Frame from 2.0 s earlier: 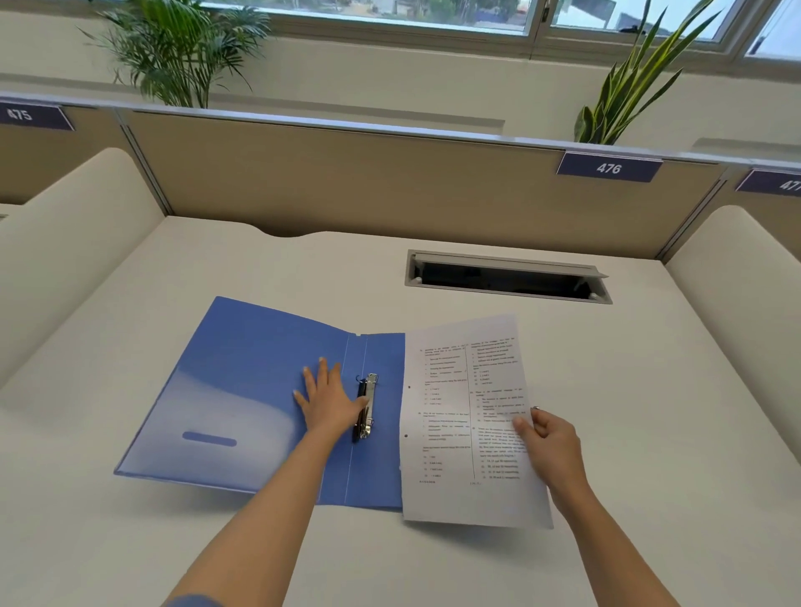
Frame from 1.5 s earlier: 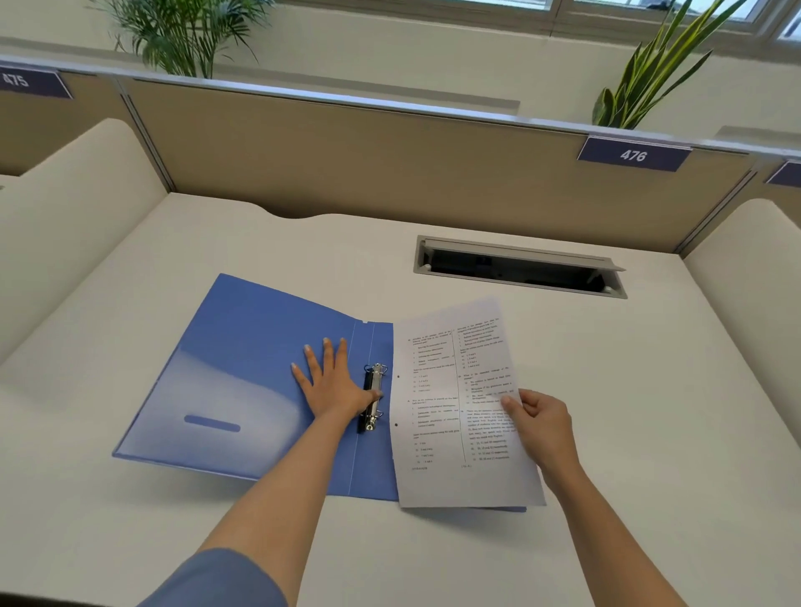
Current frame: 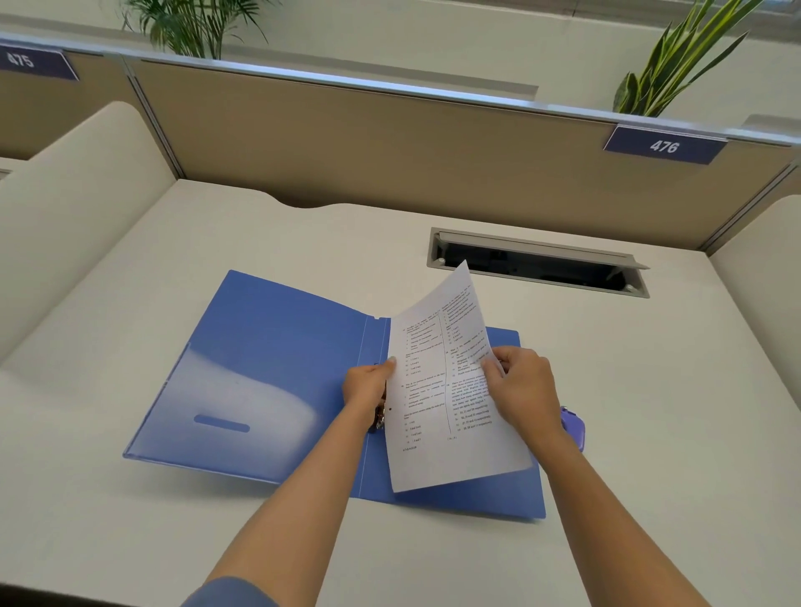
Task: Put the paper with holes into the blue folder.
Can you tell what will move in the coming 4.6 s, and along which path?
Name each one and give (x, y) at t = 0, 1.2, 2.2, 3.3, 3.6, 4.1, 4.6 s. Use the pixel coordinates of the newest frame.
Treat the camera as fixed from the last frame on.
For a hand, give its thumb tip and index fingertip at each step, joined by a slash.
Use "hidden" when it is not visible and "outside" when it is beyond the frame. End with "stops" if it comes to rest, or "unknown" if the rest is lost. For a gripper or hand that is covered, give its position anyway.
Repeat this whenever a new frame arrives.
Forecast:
left hand: (394, 360)/(387, 379) (395, 363)/(390, 373) (395, 367)/(388, 379) (380, 408)/(384, 436) (392, 407)/(390, 428) (396, 412)/(397, 425) (399, 418)/(405, 429)
right hand: (487, 355)/(481, 366) (477, 341)/(469, 353) (484, 349)/(478, 353) (482, 359)/(476, 354) (482, 362)/(477, 355) (480, 358)/(475, 349) (477, 356)/(468, 347)

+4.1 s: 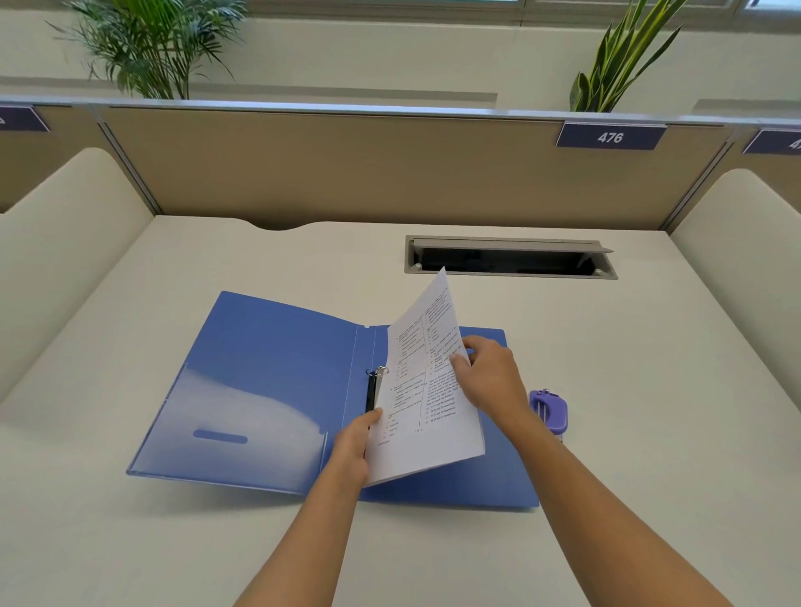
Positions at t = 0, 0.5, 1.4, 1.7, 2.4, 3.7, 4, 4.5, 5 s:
printed hole-punched paper sheets: (423, 386) (423, 385) (425, 388) (427, 389) (435, 392) (425, 390) (423, 393) (427, 396) (431, 400)
left hand: (386, 413)/(389, 426) (389, 418)/(397, 429) (384, 419)/(395, 426) (386, 418)/(393, 432) (392, 423)/(397, 431) (391, 419)/(402, 430) (392, 418)/(404, 429) (397, 421)/(404, 434) (396, 424)/(408, 435)

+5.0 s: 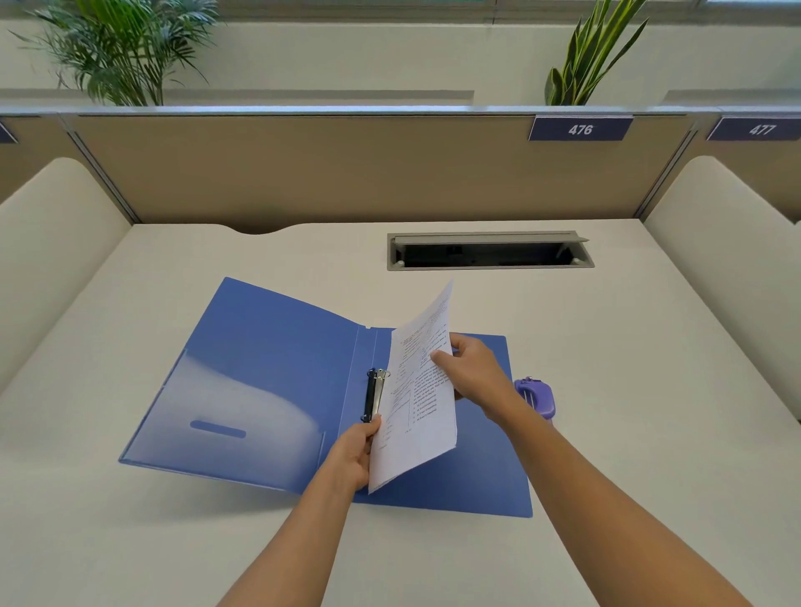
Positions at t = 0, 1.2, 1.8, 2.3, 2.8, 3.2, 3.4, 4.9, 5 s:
printed hole-punched paper sheets: (416, 392) (431, 406) (441, 416) (440, 415) (439, 415) (437, 415) (438, 416) (444, 405) (444, 404)
blue ring binder folder: (342, 405) (342, 405) (342, 405) (342, 405) (342, 405) (342, 405) (342, 405) (357, 408) (358, 406)
left hand: (384, 418)/(395, 428) (389, 430)/(393, 439) (383, 443)/(370, 438) (388, 444)/(370, 435) (394, 422)/(360, 426) (390, 411)/(367, 437) (389, 410)/(366, 437) (415, 409)/(385, 416) (450, 434)/(429, 424)
right hand: (438, 349)/(429, 341) (466, 372)/(452, 359) (486, 426)/(481, 407) (489, 425)/(484, 406) (482, 430)/(493, 404) (474, 449)/(497, 410) (473, 451)/(497, 409) (471, 442)/(508, 406) (472, 444)/(502, 408)

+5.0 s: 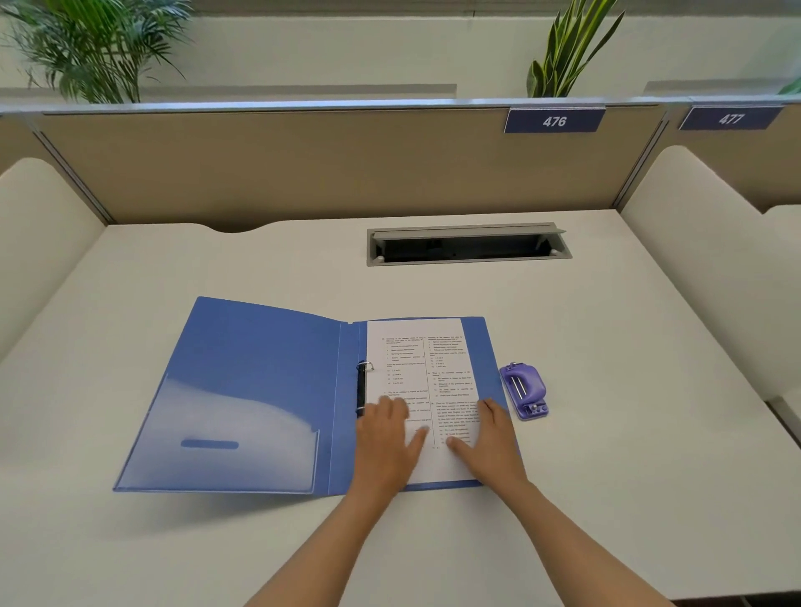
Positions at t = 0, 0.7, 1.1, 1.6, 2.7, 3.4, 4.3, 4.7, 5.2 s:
printed hole-punched paper sheets: (421, 397) (422, 400) (419, 397) (387, 396) (360, 401) (361, 401) (369, 396) (362, 400) (352, 401)
left hand: (426, 427)/(405, 417) (475, 472)/(440, 418) (399, 410)/(395, 425) (279, 433)/(271, 463) (428, 395)/(428, 389) (442, 393)/(429, 390) (286, 400)/(283, 394) (228, 426)/(220, 417) (283, 406)/(273, 404)
right hand: (449, 435)/(479, 399) (459, 405)/(472, 383) (447, 400)/(445, 394) (447, 441)/(483, 406) (436, 386)/(435, 379) (441, 383)/(432, 384) (463, 387)/(470, 423) (462, 396)/(467, 427) (443, 374)/(413, 377)

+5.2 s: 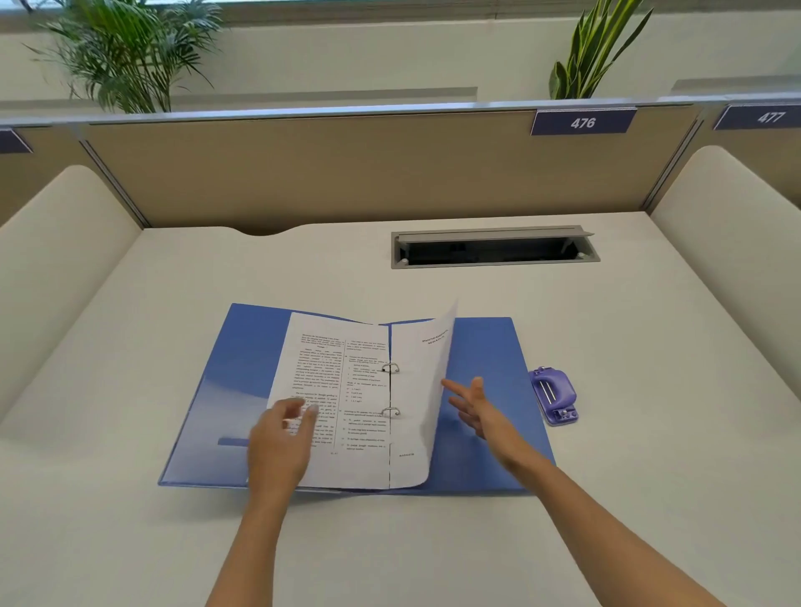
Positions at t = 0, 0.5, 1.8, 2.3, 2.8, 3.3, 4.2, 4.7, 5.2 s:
printed hole-punched paper sheets: (382, 402) (343, 388) (334, 406) (340, 392) (430, 367) (453, 399) (447, 402) stops
left hand: (314, 405)/(304, 403) (335, 393)/(325, 407) (320, 443)/(261, 439) (309, 390)/(304, 400) (467, 396)/(453, 374) (446, 403)/(428, 385) (404, 397)/(394, 409) (402, 396)/(403, 394) (409, 408)/(398, 386)
right hand: (474, 376)/(441, 379) (405, 421)/(393, 402) (463, 452)/(479, 404) (464, 454)/(479, 405) (480, 429)/(486, 400) (523, 408)/(513, 397) (486, 433)/(505, 400) stops

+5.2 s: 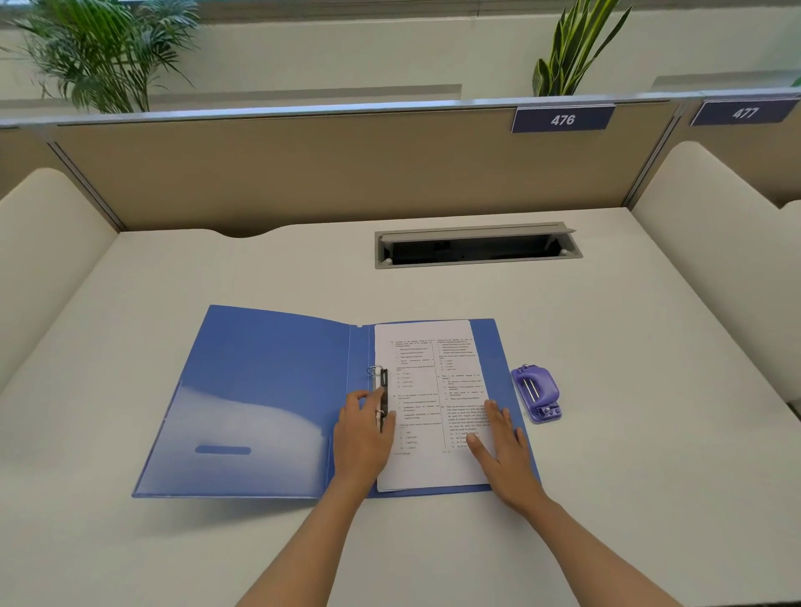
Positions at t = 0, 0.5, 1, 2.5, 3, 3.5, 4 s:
blue ring binder folder: (344, 405) (344, 405) (345, 408) (439, 402) (351, 390) (286, 330) (272, 288)
left hand: (393, 411)/(382, 389) (226, 396)/(183, 389) (205, 398)/(163, 405) (472, 485)/(453, 435) (393, 464)/(354, 427) (317, 390)/(290, 364) (301, 341)/(278, 319)
right hand: (470, 435)/(488, 399) (469, 437)/(489, 401) (473, 435)/(489, 401) (500, 459)/(493, 437) (402, 470)/(398, 429) (331, 395)/(328, 364) (316, 347)/(314, 322)

